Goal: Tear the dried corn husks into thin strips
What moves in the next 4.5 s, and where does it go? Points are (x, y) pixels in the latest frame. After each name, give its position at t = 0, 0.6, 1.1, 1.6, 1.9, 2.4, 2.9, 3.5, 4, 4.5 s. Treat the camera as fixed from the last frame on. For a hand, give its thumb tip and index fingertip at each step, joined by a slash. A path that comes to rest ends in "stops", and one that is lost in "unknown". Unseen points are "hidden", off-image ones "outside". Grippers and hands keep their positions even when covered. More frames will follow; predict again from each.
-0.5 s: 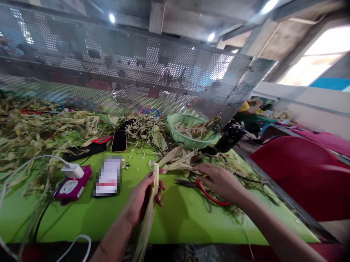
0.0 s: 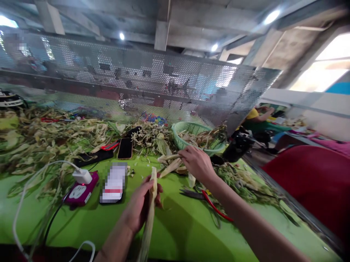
bunch of dried corn husks: (149, 215) (128, 182) (174, 158) (173, 161) (167, 163) (164, 157) (166, 148) (160, 156) (149, 153) (164, 152)
left hand: (155, 180)/(159, 174) (163, 168)/(169, 166) (178, 173)/(176, 167) (169, 165)/(171, 166) (168, 161)/(167, 163) (166, 147)/(165, 153) (168, 144)/(166, 151) (165, 155)/(166, 158) (146, 145)/(147, 153) (170, 163)/(168, 154)
right hand: (184, 157)/(178, 154) (172, 171)/(168, 168) (181, 163)/(178, 159) (182, 167)/(179, 161) (178, 171)/(174, 172) (174, 177)/(172, 181) (183, 173)/(181, 166) (179, 157)/(177, 160) (179, 173)/(181, 189) (182, 157)/(181, 153)

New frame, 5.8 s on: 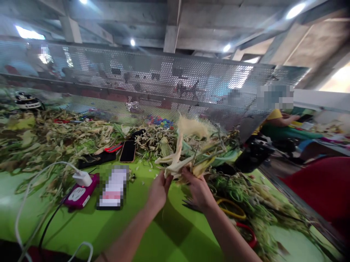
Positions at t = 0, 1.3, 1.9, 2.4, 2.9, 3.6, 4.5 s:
bunch of dried corn husks: (187, 162) (196, 170) (197, 165) (198, 164) (191, 171) (216, 161) (202, 165)
pale tuft of corn silk: (191, 128) (182, 136) (183, 141) (184, 144) (171, 155) hidden (171, 127)
left hand: (174, 175)/(171, 175) (179, 180)/(180, 195) (179, 178)/(181, 181) (177, 177)/(178, 184) (169, 162)/(156, 149) unknown
right hand: (183, 169)/(182, 167) (198, 166)/(201, 173) (195, 162)/(194, 159) (193, 162)/(193, 160) (184, 170)/(184, 168) (206, 159)/(206, 155) (197, 164)/(194, 157)

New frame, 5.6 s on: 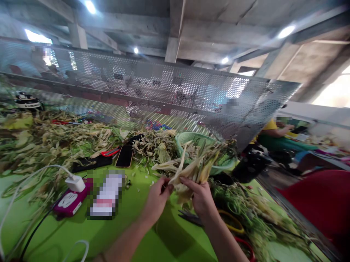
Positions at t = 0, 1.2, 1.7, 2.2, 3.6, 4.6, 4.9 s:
bunch of dried corn husks: (192, 171) (189, 177) (178, 179) (185, 178) (191, 180) (196, 172) (187, 174)
left hand: (174, 184)/(175, 185) (174, 182)/(176, 191) (171, 186)/(174, 187) (170, 180)/(170, 185) (167, 176)/(172, 185) (179, 152)/(173, 148) (193, 193)/(191, 181)
right hand: (181, 178)/(183, 172) (190, 172)/(194, 181) unknown

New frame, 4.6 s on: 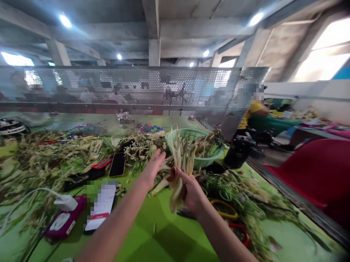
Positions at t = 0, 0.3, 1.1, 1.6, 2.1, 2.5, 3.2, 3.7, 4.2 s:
bunch of dried corn husks: (182, 169) (174, 172) (160, 181) (157, 179) (158, 182) (161, 185) (161, 197) (160, 198) (160, 194)
left hand: (165, 152)/(160, 149) (180, 190)/(179, 178) (167, 188)/(164, 177) (161, 184)/(161, 177) (163, 185)/(163, 180) (167, 191)/(169, 186) (164, 184)/(159, 188) (160, 181)/(157, 185) (155, 179)/(157, 183)

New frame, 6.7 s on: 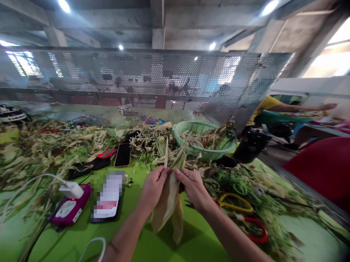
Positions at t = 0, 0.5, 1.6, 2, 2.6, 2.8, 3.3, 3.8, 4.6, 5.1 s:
bunch of dried corn husks: (170, 193) (174, 201) (178, 203) (176, 202) (174, 204) (170, 205) (171, 206) (165, 187) (170, 184) (169, 180)
left hand: (169, 168)/(170, 176) (170, 168)/(162, 175) (169, 168)/(164, 170) (166, 166)/(167, 168) (176, 177)/(171, 178) (172, 172)/(171, 176) (178, 179)/(171, 179) (164, 167)/(163, 172) (170, 170)/(167, 172) (164, 166)/(163, 174)
right hand: (174, 170)/(177, 182) (165, 180)/(167, 190) (171, 172)/(177, 179) unknown

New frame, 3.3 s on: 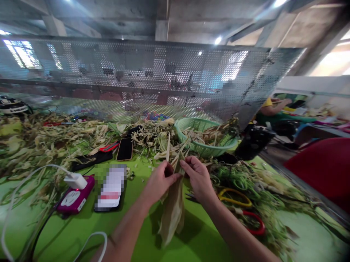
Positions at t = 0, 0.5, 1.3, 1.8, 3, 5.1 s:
bunch of dried corn husks: (173, 198) (168, 181) (173, 177) (171, 174) (176, 169) (172, 169)
left hand: (180, 173)/(173, 173) (166, 161)/(165, 166) (173, 164)/(170, 166) (167, 160)/(166, 168) (175, 166)/(174, 171) (175, 168)/(174, 166)
right hand: (181, 160)/(185, 166) (166, 179)/(168, 177) (177, 164)/(178, 166) (169, 171)/(169, 169) (178, 163)/(179, 163) (176, 169)/(177, 172)

